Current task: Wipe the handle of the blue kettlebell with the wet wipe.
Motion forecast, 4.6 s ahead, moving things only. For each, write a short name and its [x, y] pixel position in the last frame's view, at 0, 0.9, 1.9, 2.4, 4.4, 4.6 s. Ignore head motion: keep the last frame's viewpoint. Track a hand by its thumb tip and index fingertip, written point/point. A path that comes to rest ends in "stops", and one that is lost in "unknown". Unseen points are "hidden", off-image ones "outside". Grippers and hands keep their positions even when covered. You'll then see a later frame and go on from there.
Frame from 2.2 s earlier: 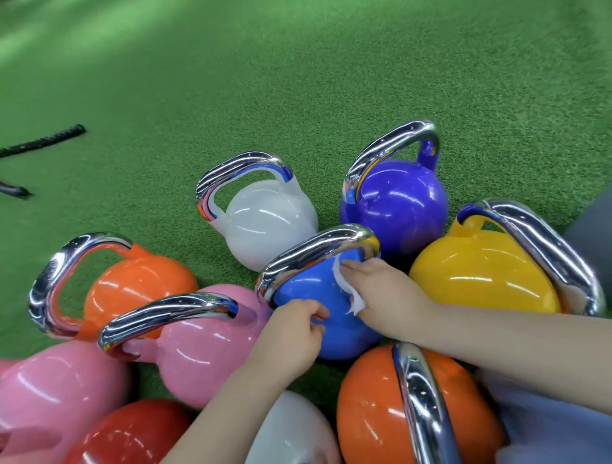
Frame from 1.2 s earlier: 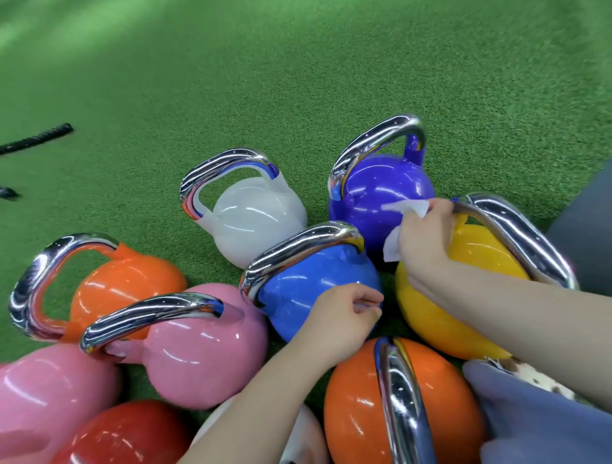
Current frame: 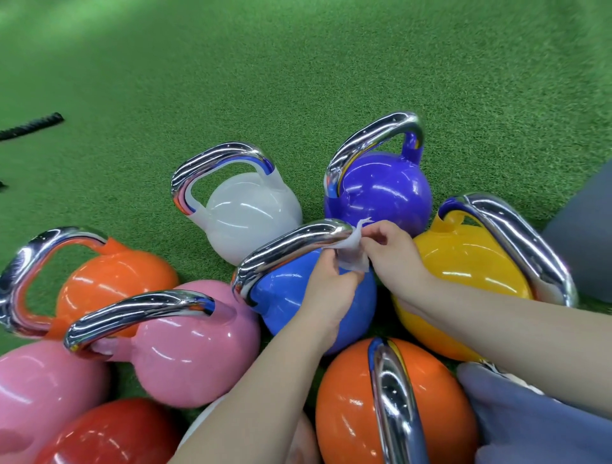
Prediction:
white wet wipe: [353, 252] [352, 251] [355, 243] [345, 235] hidden [292, 295]
left hand: [367, 273]/[359, 237] [354, 256]/[346, 243] [364, 287]/[352, 240] [316, 298]/[323, 280] unknown
right hand: [363, 240]/[354, 233] [357, 261]/[350, 256] [336, 258]/[339, 247] [324, 246]/[327, 238] unknown

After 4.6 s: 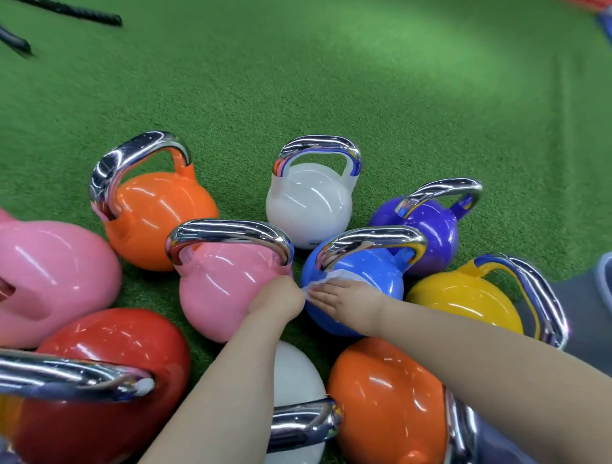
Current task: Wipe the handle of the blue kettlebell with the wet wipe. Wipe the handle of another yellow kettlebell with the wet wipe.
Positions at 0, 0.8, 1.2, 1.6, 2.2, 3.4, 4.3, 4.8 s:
white wet wipe: [335, 279] [547, 319] outside [585, 331] [536, 318] [539, 338] [527, 295] [531, 348]
left hand: [296, 290]/[294, 295] [540, 279]/[535, 287] [597, 297]/[593, 299] [552, 304]/[571, 302] [502, 301]/[493, 285] [491, 301]/[480, 289] [504, 307]/[495, 295] [506, 329]/[512, 320]
right hand: [356, 336]/[338, 311] [564, 320]/[537, 310] outside/[601, 300] [599, 316]/[607, 332] [581, 304]/[578, 298] [525, 331]/[547, 331] [522, 298]/[530, 299] [524, 334]/[534, 329]

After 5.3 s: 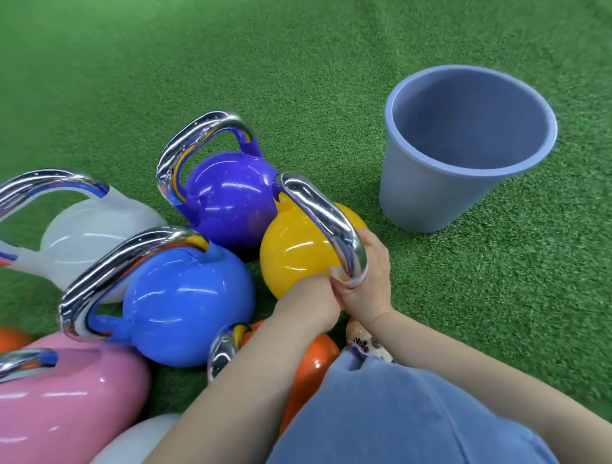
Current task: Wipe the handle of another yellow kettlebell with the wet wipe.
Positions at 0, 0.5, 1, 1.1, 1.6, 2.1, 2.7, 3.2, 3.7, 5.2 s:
white wet wipe: [350, 279] [357, 294] [368, 252] [368, 243] [369, 284] [358, 278] [353, 284] [355, 281] [358, 276] [358, 281]
left hand: [330, 289]/[331, 287] [329, 301]/[333, 290] [321, 284]/[324, 276] [323, 280]/[324, 274] [337, 299]/[341, 298] [349, 345]/[349, 342] [345, 305]/[350, 292] [354, 291]/[358, 271] [344, 278]/[356, 254] [334, 283]/[348, 271]
right hand: [330, 261]/[345, 248] [351, 269]/[346, 239] [360, 287]/[343, 206] [359, 279]/[363, 207] [350, 308]/[363, 286] [334, 294]/[363, 285] [351, 290]/[353, 271] [343, 292]/[345, 275] [339, 285]/[362, 276] [371, 282]/[360, 289]

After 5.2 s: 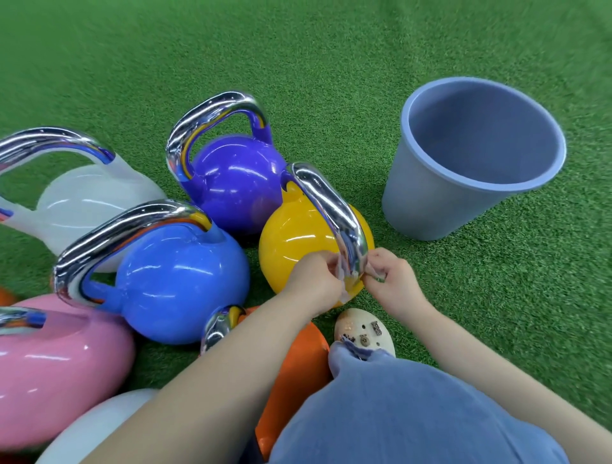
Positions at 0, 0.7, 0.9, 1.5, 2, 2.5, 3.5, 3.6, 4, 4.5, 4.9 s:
white wet wipe: [356, 277] [363, 235] [352, 231] [347, 262] [345, 213] [349, 216] [307, 180] [314, 186] [329, 204] [336, 203] [329, 205]
left hand: [332, 276]/[347, 266] [346, 258]/[358, 247] [321, 236]/[338, 225] [354, 277]/[358, 254] [324, 252]/[335, 218] [335, 209]/[334, 202] [328, 175]/[330, 185] [333, 195]/[315, 189] [360, 217]/[322, 195] [361, 220]/[312, 197] [310, 242]/[337, 219]
right hand: [367, 281]/[357, 286] [365, 224]/[365, 255] [350, 221]/[355, 233] [363, 256]/[344, 263] [360, 225]/[344, 203] [363, 226]/[362, 244] [335, 196]/[301, 174] [340, 206]/[302, 183] [357, 245]/[329, 193] [360, 208]/[341, 226] [308, 197]/[328, 204]

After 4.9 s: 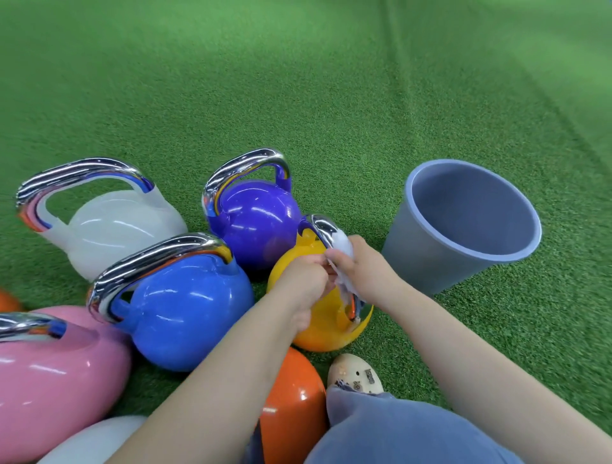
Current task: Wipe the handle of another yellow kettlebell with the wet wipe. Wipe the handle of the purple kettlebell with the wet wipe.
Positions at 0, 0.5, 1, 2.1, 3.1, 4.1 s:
white wet wipe: [341, 255] [346, 268] [363, 304] [347, 263] [339, 247] [330, 229]
left hand: [322, 286]/[349, 268] [310, 277]/[316, 252] [334, 326]/[361, 303] [314, 242]/[330, 230] [302, 264]/[303, 235] [313, 240]/[341, 218]
right hand: [324, 245]/[340, 253] [322, 273]/[317, 265] [334, 310]/[345, 301] [316, 264]/[328, 265] [325, 226]/[322, 245] [328, 192]/[334, 208]

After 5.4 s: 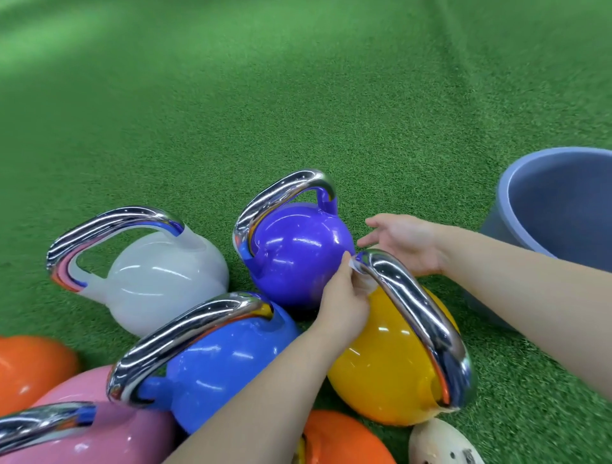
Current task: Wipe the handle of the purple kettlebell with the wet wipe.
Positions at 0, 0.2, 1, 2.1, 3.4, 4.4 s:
white wet wipe: [361, 275] [361, 271] [370, 265] [363, 265] [379, 261] [381, 255]
left hand: [364, 282]/[356, 254] [371, 280]/[362, 263] [359, 261]/[354, 236] [348, 254]/[353, 233] [363, 245]/[371, 241] [373, 246]/[395, 248]
right hand: [363, 223]/[355, 249] [369, 223]/[362, 249] [383, 218]/[363, 229] [367, 223]/[350, 241] [386, 227]/[360, 250] [387, 237]/[358, 259]

